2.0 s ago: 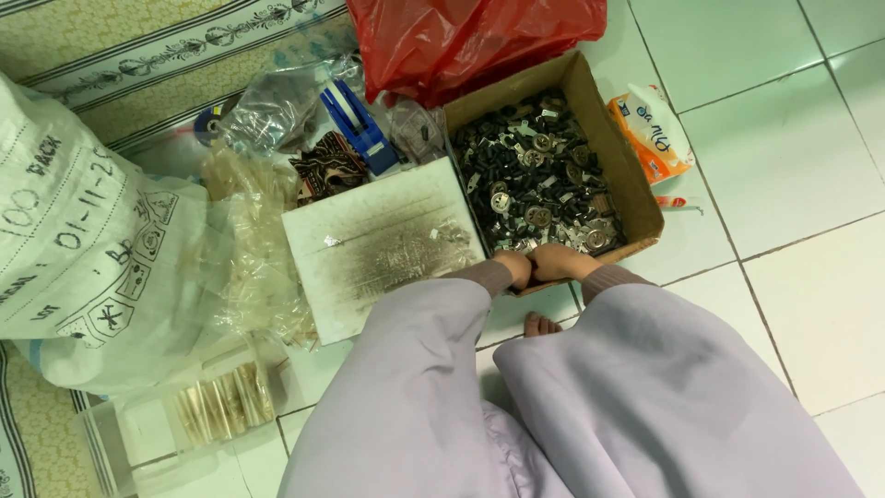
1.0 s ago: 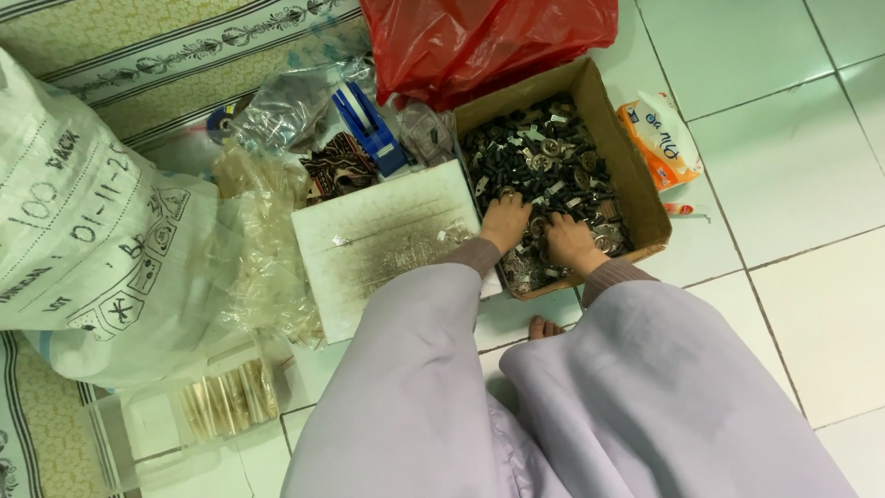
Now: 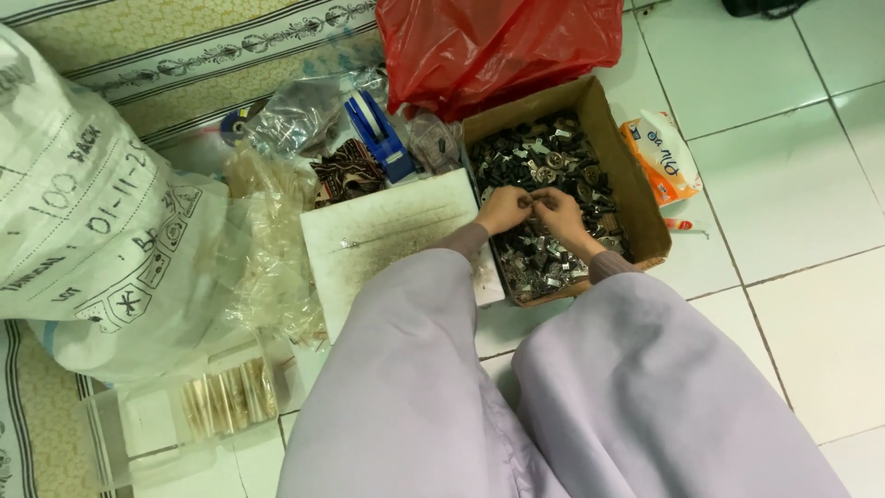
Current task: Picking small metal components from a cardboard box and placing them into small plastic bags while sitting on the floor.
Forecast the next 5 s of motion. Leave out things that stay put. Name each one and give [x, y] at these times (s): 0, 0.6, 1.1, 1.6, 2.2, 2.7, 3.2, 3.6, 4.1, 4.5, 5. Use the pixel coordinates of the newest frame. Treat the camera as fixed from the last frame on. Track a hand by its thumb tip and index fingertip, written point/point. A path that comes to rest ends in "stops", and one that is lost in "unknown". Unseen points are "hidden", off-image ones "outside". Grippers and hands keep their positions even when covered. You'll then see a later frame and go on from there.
round dark metal buckle: [534, 202] [438, 218] stops
round silver metal buckle: hidden hidden hidden hidden hidden [525, 204] [514, 200] [456, 200] [423, 227] [425, 223] hidden
left hand: [527, 211]/[530, 205] [437, 223]/[443, 218] [444, 257]/[438, 225] [520, 211]/[519, 172] [515, 221]/[512, 206] [525, 207]/[518, 186] [519, 193]/[512, 191] [459, 195]/[456, 194] [435, 228]/[433, 216] [448, 252]/[441, 219] [456, 247]/[449, 208]
right hand: [535, 206]/[529, 196] [452, 218]/[449, 220] [459, 242]/[443, 229] [536, 183]/[537, 164] [533, 233]/[533, 223] [523, 217]/[528, 203] [522, 192]/[520, 193] [474, 197]/[470, 193] [447, 238]/[439, 222] [450, 246]/[444, 222] [462, 228]/[455, 194]

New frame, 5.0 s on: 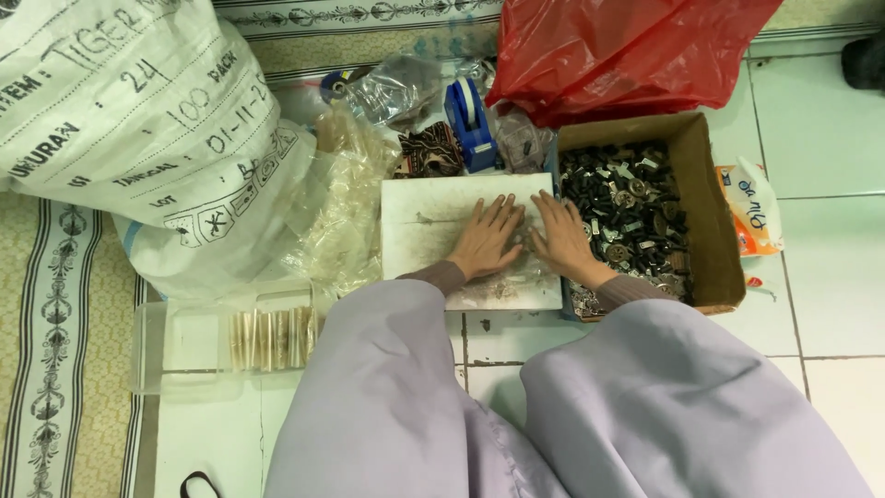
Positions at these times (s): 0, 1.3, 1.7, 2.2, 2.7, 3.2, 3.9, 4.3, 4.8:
round silver metal buckle: hidden [594, 229] [595, 228] [547, 203] [490, 215] [492, 216] [482, 214] stops
left hand: [519, 245]/[521, 206] [588, 232]/[588, 230] [591, 225]/[600, 213] [543, 200]/[542, 194] [486, 215]/[486, 206] [490, 249]/[492, 220] [594, 264]/[608, 236] [600, 278]/[611, 253] [585, 276]/[589, 257]
right hand: [532, 227]/[534, 193] [588, 237]/[591, 231] [592, 230]/[593, 230] [553, 205]/[555, 197] [503, 243]/[495, 220] [509, 246]/[498, 222] [619, 224]/[627, 203] [619, 275]/[622, 239] [600, 274]/[609, 243]

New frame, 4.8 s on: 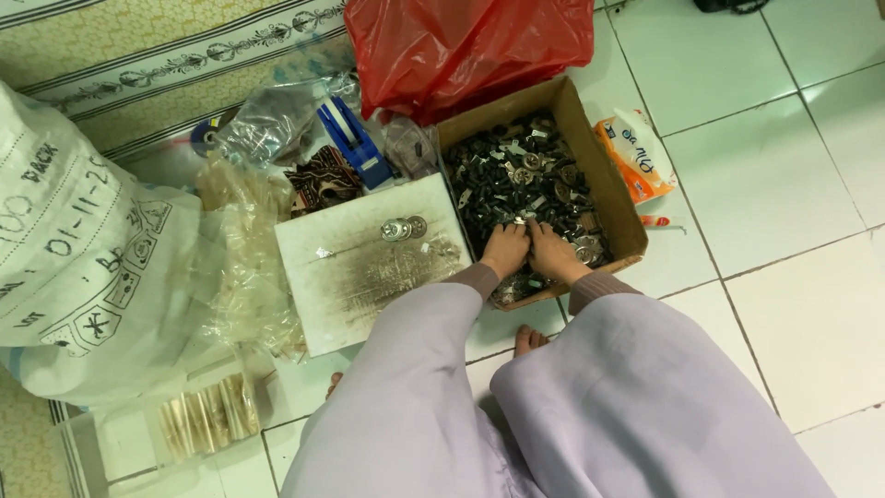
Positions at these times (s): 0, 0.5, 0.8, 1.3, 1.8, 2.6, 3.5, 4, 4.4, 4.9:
round bronze-toned metal buckle: hidden hidden hidden [517, 204] [439, 215] [420, 227] [421, 211] stops
left hand: [522, 256]/[521, 238] [523, 237]/[518, 227] [518, 234]/[519, 230] [519, 213]/[516, 196] [433, 220]/[419, 213] [417, 248]/[408, 215] [542, 246]/[543, 209] [512, 255]/[516, 243] [516, 246]/[510, 226] [523, 237]/[524, 215]
right hand: [531, 254]/[532, 221] [528, 253]/[533, 226] [527, 253]/[533, 232] [522, 206]/[526, 197] [443, 213]/[448, 207] [427, 236]/[419, 221] [554, 217]/[573, 184] [554, 250]/[569, 210] [559, 248]/[565, 209] [538, 275]/[550, 243]

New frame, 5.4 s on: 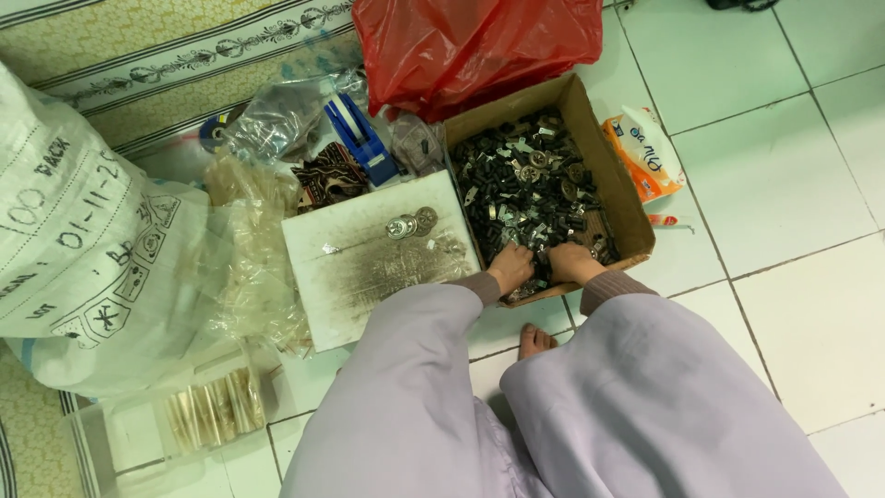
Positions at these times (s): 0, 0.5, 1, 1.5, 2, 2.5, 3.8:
left hand: [518, 269]/[521, 266] [531, 249]/[521, 231] [511, 267]/[521, 258] [527, 256]/[522, 254] [518, 261]/[520, 235] [519, 291]/[513, 290] [526, 301]/[519, 303]
right hand: [557, 276]/[558, 265] [549, 243]/[548, 235] [545, 212]/[544, 203] [540, 257]/[543, 256] [538, 252]/[530, 233] [537, 271]/[539, 273] [561, 276]/[570, 272]

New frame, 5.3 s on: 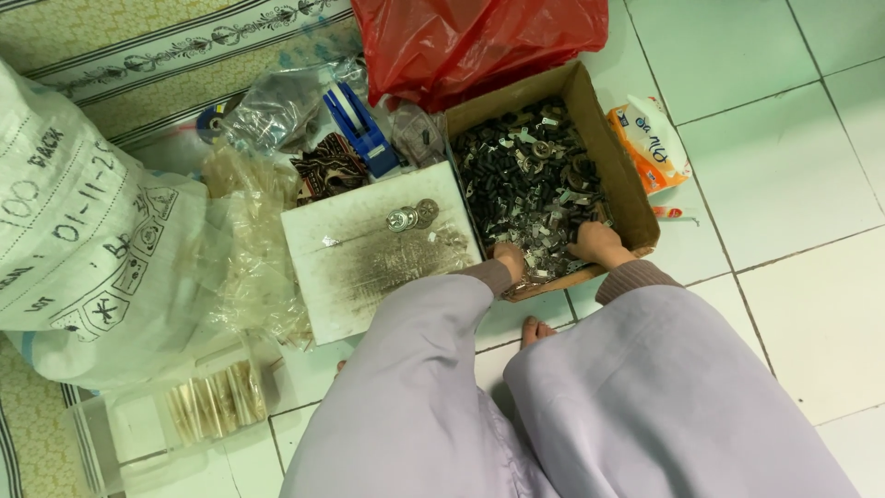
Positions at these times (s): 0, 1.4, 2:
left hand: [507, 268]/[504, 265] [527, 282]/[537, 265] [526, 226]/[530, 216]
right hand: [568, 246]/[586, 241] [554, 257]/[573, 243] [563, 209]/[559, 199]

